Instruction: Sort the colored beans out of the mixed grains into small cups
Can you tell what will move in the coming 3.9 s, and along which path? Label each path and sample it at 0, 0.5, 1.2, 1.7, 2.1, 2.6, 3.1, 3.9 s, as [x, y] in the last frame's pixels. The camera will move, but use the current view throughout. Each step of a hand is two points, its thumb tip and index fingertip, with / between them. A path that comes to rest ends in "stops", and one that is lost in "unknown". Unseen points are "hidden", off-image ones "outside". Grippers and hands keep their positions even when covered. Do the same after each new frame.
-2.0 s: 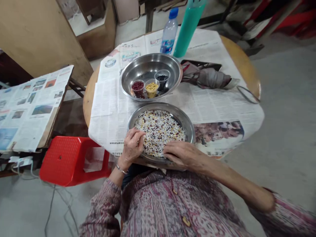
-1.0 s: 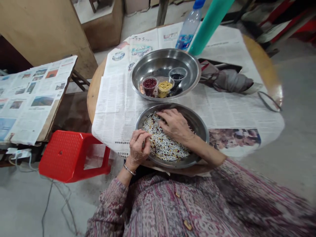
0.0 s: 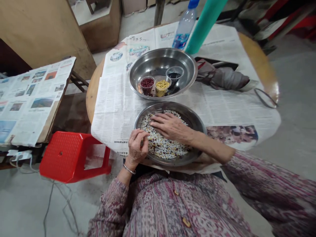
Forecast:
right hand: [154, 129]/[149, 126] [168, 142]/[161, 140] [173, 130]/[170, 128] [154, 135]/[150, 135] [166, 121]/[162, 120] [176, 121]/[169, 120] [182, 140]/[177, 140] [176, 118]/[172, 118]

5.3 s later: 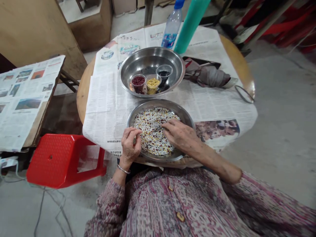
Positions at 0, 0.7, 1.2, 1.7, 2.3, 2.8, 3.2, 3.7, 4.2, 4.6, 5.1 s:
pinch of red beans: hidden [152, 121] [140, 81] hidden hidden hidden hidden hidden hidden hidden hidden
right hand: [165, 130]/[160, 130] [154, 121]/[151, 123] [138, 80]/[139, 81] unknown

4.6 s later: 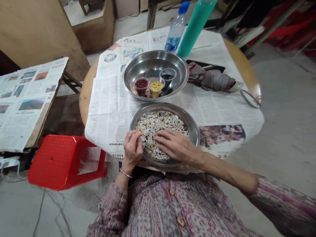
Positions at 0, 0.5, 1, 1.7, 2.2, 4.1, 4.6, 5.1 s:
pinch of yellow beans: hidden [164, 131] [157, 83] [153, 85] hidden hidden hidden hidden
right hand: [159, 144]/[154, 139] [168, 134]/[162, 135] [158, 84]/[154, 86] [152, 86]/[152, 88] [164, 143]/[165, 146] [179, 146]/[176, 144] stops

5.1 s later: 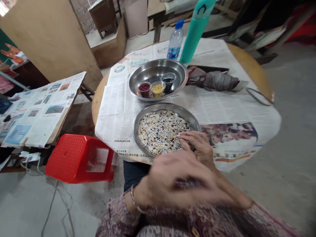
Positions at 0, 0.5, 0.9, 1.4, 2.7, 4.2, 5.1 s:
right hand: [181, 140]/[177, 139] [175, 123]/[173, 121] [148, 141]/[146, 141] [166, 122]/[160, 124] [167, 158]/[160, 160] [163, 124]/[162, 121] [152, 123]/[149, 117]

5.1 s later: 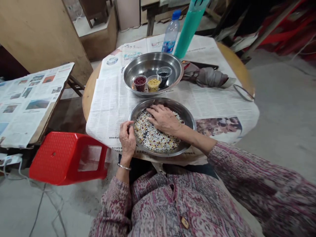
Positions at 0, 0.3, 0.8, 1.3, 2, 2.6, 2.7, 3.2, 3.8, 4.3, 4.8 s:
right hand: [148, 119]/[145, 112] [147, 139]/[144, 138] [174, 143]/[175, 148] [153, 120]/[147, 116] [170, 119]/[164, 117] [172, 125]/[166, 124] [175, 125]/[170, 125] [162, 128]/[154, 127] [160, 130]/[149, 130] [158, 147]/[152, 153] [154, 119]/[149, 115]

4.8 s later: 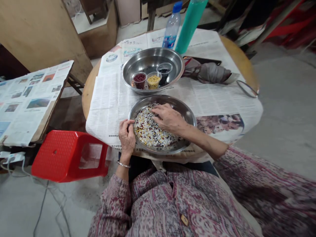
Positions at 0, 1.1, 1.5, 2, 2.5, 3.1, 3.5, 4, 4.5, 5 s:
left hand: [130, 125]/[135, 123] [130, 124]/[135, 123] [130, 124]/[135, 123] [130, 124]/[135, 123] [130, 125]/[135, 123] [129, 124]/[131, 122] [137, 125]/[144, 114] [165, 129]/[174, 124] [165, 119]/[165, 113] [166, 143]/[171, 145]
right hand: [154, 117]/[148, 113] [166, 111]/[160, 106] [150, 129]/[142, 129] [141, 125]/[136, 118] [160, 109]/[156, 103] [157, 136]/[154, 140] [168, 129]/[166, 126] [178, 128]/[170, 116] [180, 128]/[175, 111] [180, 127]/[173, 115]

